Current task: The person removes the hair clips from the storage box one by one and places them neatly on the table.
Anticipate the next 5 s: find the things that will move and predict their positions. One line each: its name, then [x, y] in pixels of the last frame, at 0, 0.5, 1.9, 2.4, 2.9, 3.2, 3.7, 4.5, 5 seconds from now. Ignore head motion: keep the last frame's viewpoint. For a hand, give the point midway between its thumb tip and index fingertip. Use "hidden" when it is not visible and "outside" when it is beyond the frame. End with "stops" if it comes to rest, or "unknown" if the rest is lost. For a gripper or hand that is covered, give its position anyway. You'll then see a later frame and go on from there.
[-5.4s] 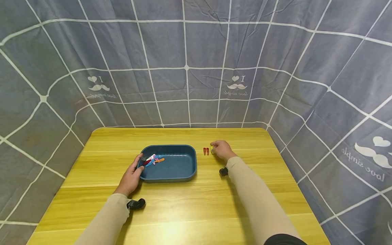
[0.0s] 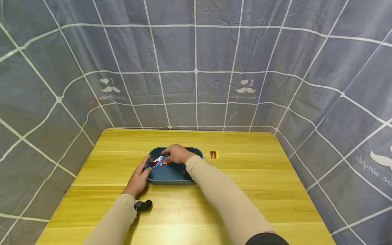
orange hair clip: [165, 163] [165, 163] [164, 164] [163, 164] hidden hidden hidden [173, 155] [187, 142]
right hand: [161, 157] [160, 161] [160, 164] [160, 164] [160, 164] [162, 164] [169, 163] [169, 153] [184, 143]

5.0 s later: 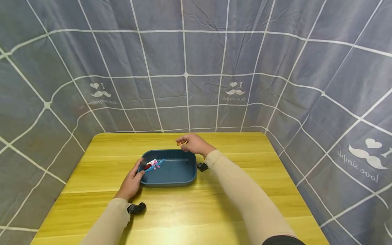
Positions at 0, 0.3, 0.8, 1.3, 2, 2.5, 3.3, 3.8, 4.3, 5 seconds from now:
orange hair clip: [179, 144] [191, 141] [207, 142] [214, 147] [214, 152] stops
right hand: [176, 145] [188, 140] [204, 141] [212, 146] [212, 152] stops

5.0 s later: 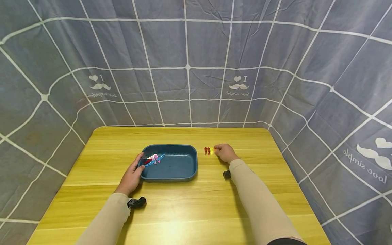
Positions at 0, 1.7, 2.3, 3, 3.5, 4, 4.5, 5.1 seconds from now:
right hand: [212, 150] [205, 136] [193, 135] [182, 137] [176, 139] [169, 142] [164, 145] [158, 150]

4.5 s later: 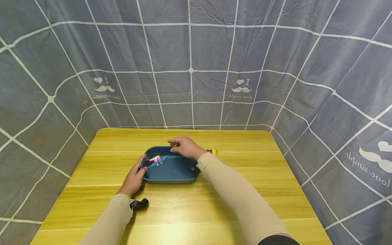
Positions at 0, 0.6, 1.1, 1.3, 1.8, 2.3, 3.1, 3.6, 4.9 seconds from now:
right hand: [167, 146] [161, 151] [159, 156] [159, 156] [157, 159] [156, 162] [159, 162] [158, 162] [158, 155]

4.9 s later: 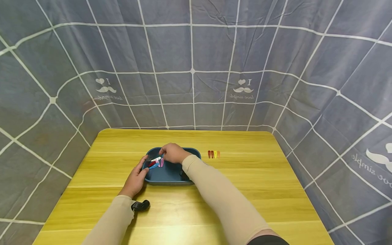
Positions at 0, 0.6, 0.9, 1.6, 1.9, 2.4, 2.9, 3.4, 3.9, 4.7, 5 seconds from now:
light blue hair clip: [162, 156] [170, 145] [179, 140] [200, 137] [208, 138] [218, 142] [222, 147] [223, 151] [223, 154] stops
right hand: [160, 156] [166, 145] [176, 140] [197, 136] [205, 137] [215, 141] [219, 146] [219, 150] [219, 152] stops

